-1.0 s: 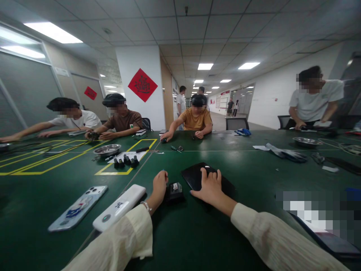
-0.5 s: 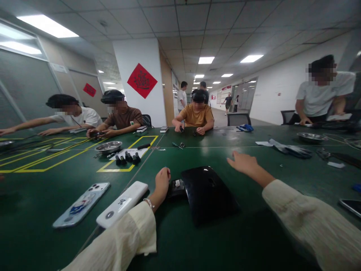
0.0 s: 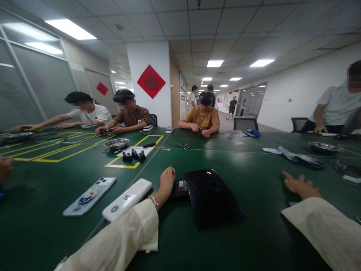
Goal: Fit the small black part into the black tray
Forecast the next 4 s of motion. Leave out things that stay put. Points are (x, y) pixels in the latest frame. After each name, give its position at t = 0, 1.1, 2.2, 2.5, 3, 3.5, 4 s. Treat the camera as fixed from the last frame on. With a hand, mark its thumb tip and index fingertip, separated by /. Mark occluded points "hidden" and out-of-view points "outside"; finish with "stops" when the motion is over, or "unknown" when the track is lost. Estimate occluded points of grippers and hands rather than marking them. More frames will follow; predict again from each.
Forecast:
small black block part: (180, 190) (180, 190) (180, 190) (177, 190) (183, 183) (215, 175) (214, 175)
right hand: (285, 178)/(287, 174) (260, 172)/(255, 167) (183, 207)/(175, 187) (176, 201)/(173, 187) (185, 185)/(183, 174) (212, 171)/(207, 165) (208, 170)/(207, 168)

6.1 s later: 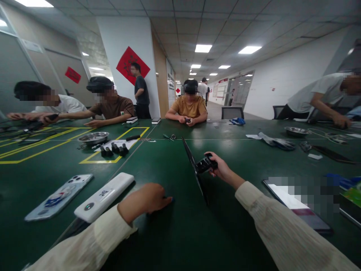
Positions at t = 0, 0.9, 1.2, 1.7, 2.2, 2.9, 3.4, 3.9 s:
black tray: (195, 170) (194, 170) (191, 168) (192, 169) (191, 170) (184, 173) stops
small black block part: (206, 164) (206, 167) (205, 169) (205, 170) (204, 170) (200, 172) (204, 173) (203, 173)
left hand: (171, 204)/(158, 205) (179, 167)/(177, 174) (175, 165)/(174, 171) (177, 166)/(177, 174) (181, 165)/(179, 176) (183, 170)/(184, 176) (181, 172)/(181, 176) (182, 172)/(181, 176)
right hand: (210, 158)/(205, 155) (209, 162)/(204, 158) (207, 164)/(203, 159) (208, 165)/(204, 160) (208, 165)/(204, 160) (203, 168)/(200, 164) stops

